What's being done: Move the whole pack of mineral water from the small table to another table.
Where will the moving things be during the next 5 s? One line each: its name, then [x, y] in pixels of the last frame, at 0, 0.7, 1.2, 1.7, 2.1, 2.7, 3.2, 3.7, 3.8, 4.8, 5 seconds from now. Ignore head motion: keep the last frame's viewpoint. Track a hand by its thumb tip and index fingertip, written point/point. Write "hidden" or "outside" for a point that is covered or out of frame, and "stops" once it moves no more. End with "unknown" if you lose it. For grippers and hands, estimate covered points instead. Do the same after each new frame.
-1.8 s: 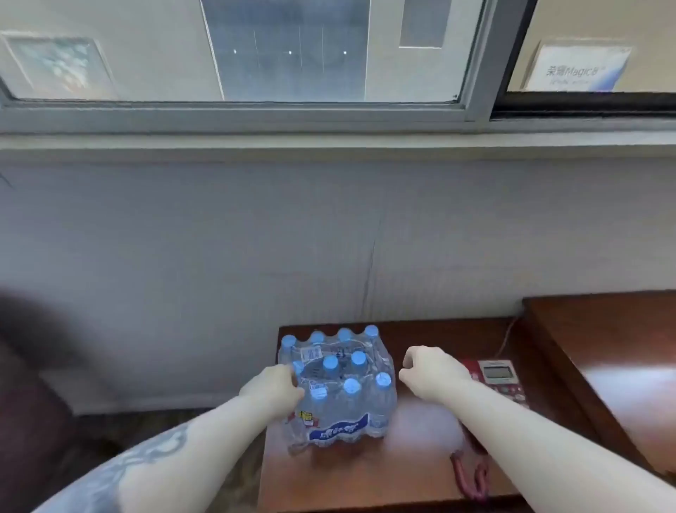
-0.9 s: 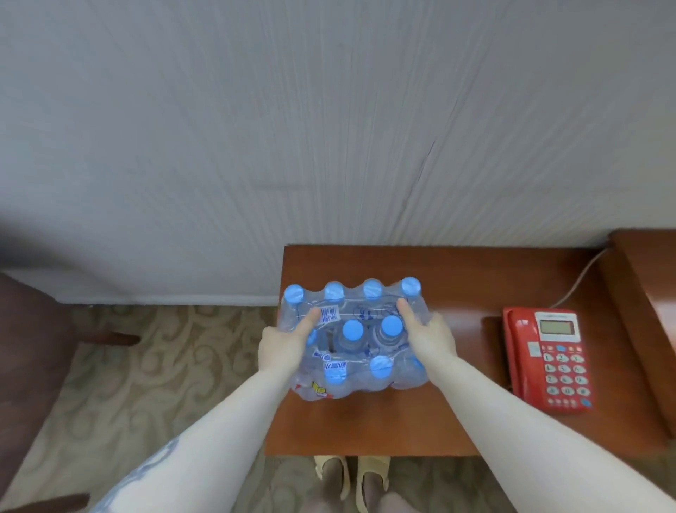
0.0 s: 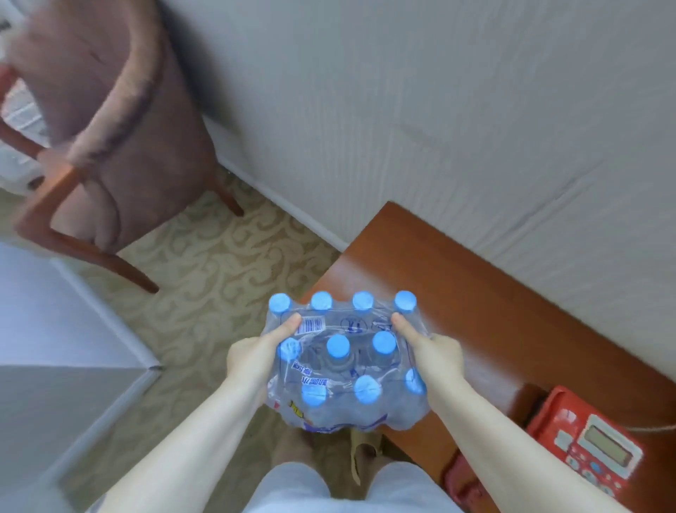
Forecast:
shrink-wrapped pack of water bottles: [344, 363] outside hidden hidden hidden hidden hidden hidden hidden hidden hidden
blue-capped water bottle: [338, 355] outside hidden hidden hidden hidden hidden hidden hidden hidden hidden
blue-capped water bottle: [382, 352] outside hidden hidden hidden hidden hidden hidden hidden hidden hidden
left hand: [307, 320]/[295, 342] outside unknown
right hand: [392, 315]/[415, 355] outside unknown

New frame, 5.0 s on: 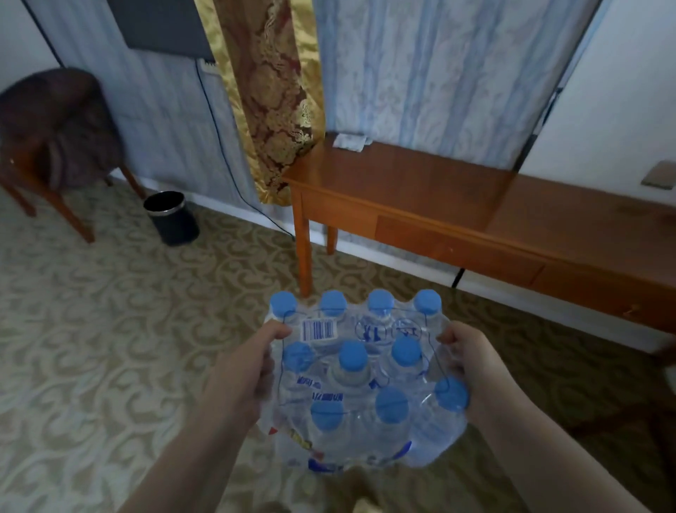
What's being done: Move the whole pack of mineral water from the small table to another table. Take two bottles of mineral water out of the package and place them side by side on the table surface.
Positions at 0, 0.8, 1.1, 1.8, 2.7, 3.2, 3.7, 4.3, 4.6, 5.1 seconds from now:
shrink-wrapped pack of water bottles: [361, 381] [353, 200] [362, 167] [355, 163] [350, 168] stops
blue-capped water bottle: [352, 367] [342, 146] [354, 119] [345, 113] [347, 122] [349, 120] [347, 121] [345, 90] [341, 73] [349, 36]
blue-capped water bottle: [404, 365] [369, 149] [377, 120] [363, 118] [365, 124] [364, 116] [363, 118] [360, 100] [359, 87] [368, 39]
left hand: [287, 332]/[259, 349] [306, 128]/[294, 123] [323, 100]/[318, 100] [325, 99]/[321, 95] [324, 97]/[318, 108] [346, 108]/[352, 105] [352, 113]/[343, 108] [354, 68]/[338, 70] [350, 46]/[335, 51] outside/[347, 5]
right hand: [438, 345]/[459, 353] [389, 142]/[394, 148] [394, 112]/[399, 117] [378, 112]/[380, 117] [379, 115]/[378, 134] [357, 112]/[364, 100] [355, 112]/[373, 117] [357, 84]/[372, 92] [358, 71]/[371, 70] [372, 4]/[389, 10]

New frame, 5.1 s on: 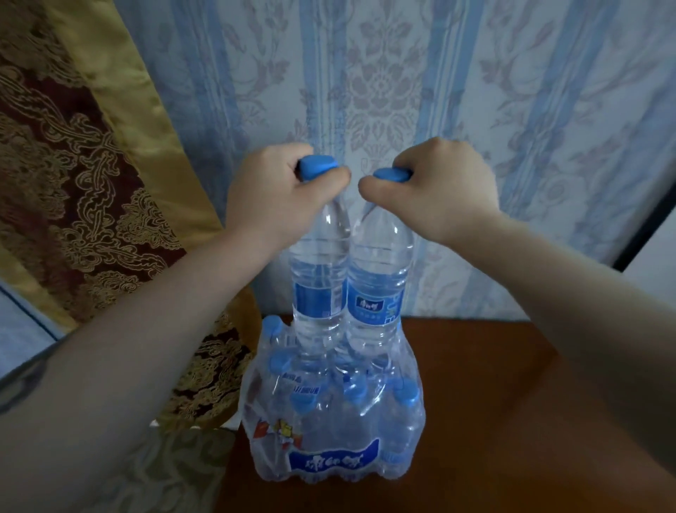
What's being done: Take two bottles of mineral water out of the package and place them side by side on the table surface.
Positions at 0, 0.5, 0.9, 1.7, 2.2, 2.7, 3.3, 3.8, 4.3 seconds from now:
blue-capped water bottle: [319, 259] [402, 225] [482, 292] [508, 286] [503, 290] [502, 290] [497, 294] stops
blue-capped water bottle: [378, 267] [460, 233] [539, 297] [544, 285] [531, 289] [526, 292] stops
left hand: [344, 168]/[299, 192] [437, 152]/[393, 166] [516, 241]/[484, 249] [527, 253]/[509, 259] [522, 262]/[503, 264] [528, 268]/[499, 264] [515, 274]/[500, 267] [514, 275]/[500, 264] [508, 273]/[494, 259]
right hand: [371, 183]/[424, 194] [454, 150]/[506, 168] [521, 239]/[561, 257] [537, 250]/[561, 261] [526, 260]/[544, 263] [517, 270]/[542, 266] [520, 271]/[539, 264] [520, 271]/[539, 266] [519, 278]/[536, 267]

